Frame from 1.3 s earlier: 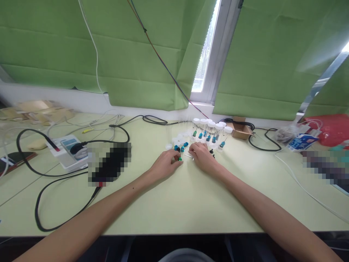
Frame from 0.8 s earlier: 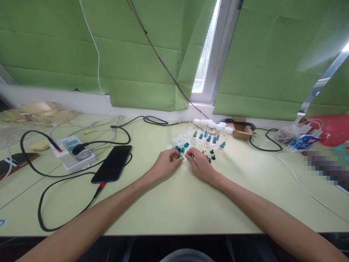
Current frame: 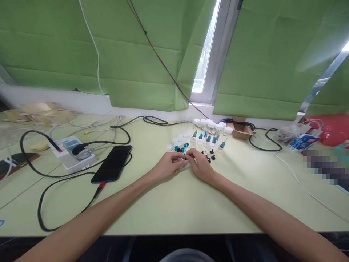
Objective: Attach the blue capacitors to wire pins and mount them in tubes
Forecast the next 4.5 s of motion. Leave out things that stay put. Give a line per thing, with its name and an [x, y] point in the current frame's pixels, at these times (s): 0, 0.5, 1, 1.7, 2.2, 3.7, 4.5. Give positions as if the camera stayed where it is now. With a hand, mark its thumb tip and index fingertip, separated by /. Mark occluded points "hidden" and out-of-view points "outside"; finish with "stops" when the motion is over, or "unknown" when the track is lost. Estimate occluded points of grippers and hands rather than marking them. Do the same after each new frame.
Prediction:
left hand: [189, 161]/[190, 159] [189, 160]/[190, 162] [189, 160]/[190, 163] [188, 158]/[189, 162] [189, 157]/[189, 162] [184, 151]/[182, 155] [187, 158]/[186, 160]
right hand: [188, 155]/[187, 159] [188, 156]/[187, 159] [189, 156]/[186, 160] [189, 156]/[185, 159] [190, 156]/[184, 158] [184, 169]/[192, 173] [189, 162]/[195, 172]

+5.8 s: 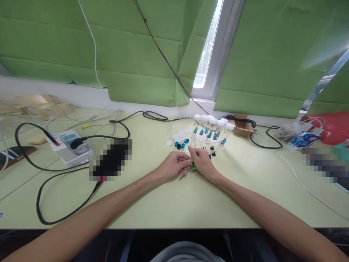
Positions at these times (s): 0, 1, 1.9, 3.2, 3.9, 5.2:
green capacitor: [193, 167] [188, 161] [189, 161] [190, 164] [187, 160] [183, 158]
left hand: [194, 160]/[191, 167] [191, 154]/[190, 158] [191, 155]/[191, 160] [194, 157]/[193, 164] [191, 153]/[191, 159] [185, 151]/[185, 155]
right hand: [189, 147]/[196, 159] [190, 146]/[196, 160] [188, 147]/[194, 160] [189, 146]/[197, 160] [198, 140]/[199, 154] [193, 153]/[194, 156]

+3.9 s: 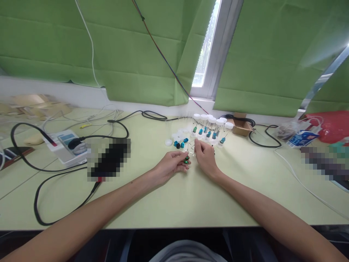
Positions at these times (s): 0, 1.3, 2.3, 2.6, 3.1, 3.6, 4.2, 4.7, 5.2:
green capacitor: [187, 159] [182, 157] [180, 155] stops
thin metal wire pin: [189, 151] [183, 150] [181, 147] [181, 147] [180, 146] [179, 146] hidden hidden hidden
left hand: [190, 152]/[190, 159] [184, 151]/[184, 154] [183, 148]/[183, 153] [182, 148]/[183, 154] stops
right hand: [197, 140]/[198, 153] [193, 152]/[193, 155] [194, 147]/[191, 151] [194, 147]/[191, 151] [191, 150]/[188, 154] [189, 153]/[187, 157] stops

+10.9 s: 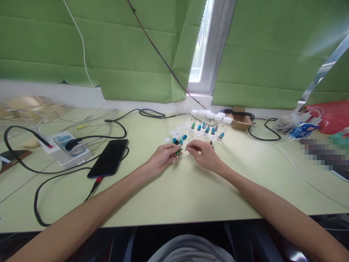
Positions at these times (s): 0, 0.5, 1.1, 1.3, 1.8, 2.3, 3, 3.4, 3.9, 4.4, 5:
green capacitor: [179, 151] [178, 151] [178, 151] [178, 152] [178, 152] [179, 149] [179, 149] [181, 147] stops
right hand: [189, 148]/[187, 152] [188, 148]/[186, 152] [186, 148]/[185, 151] [185, 148]/[183, 153] [183, 154]/[180, 154] [183, 153]/[181, 153] [187, 147]/[184, 149] [189, 145]/[187, 148] [193, 141]/[190, 145] [195, 140]/[191, 145] [197, 137]/[192, 145]

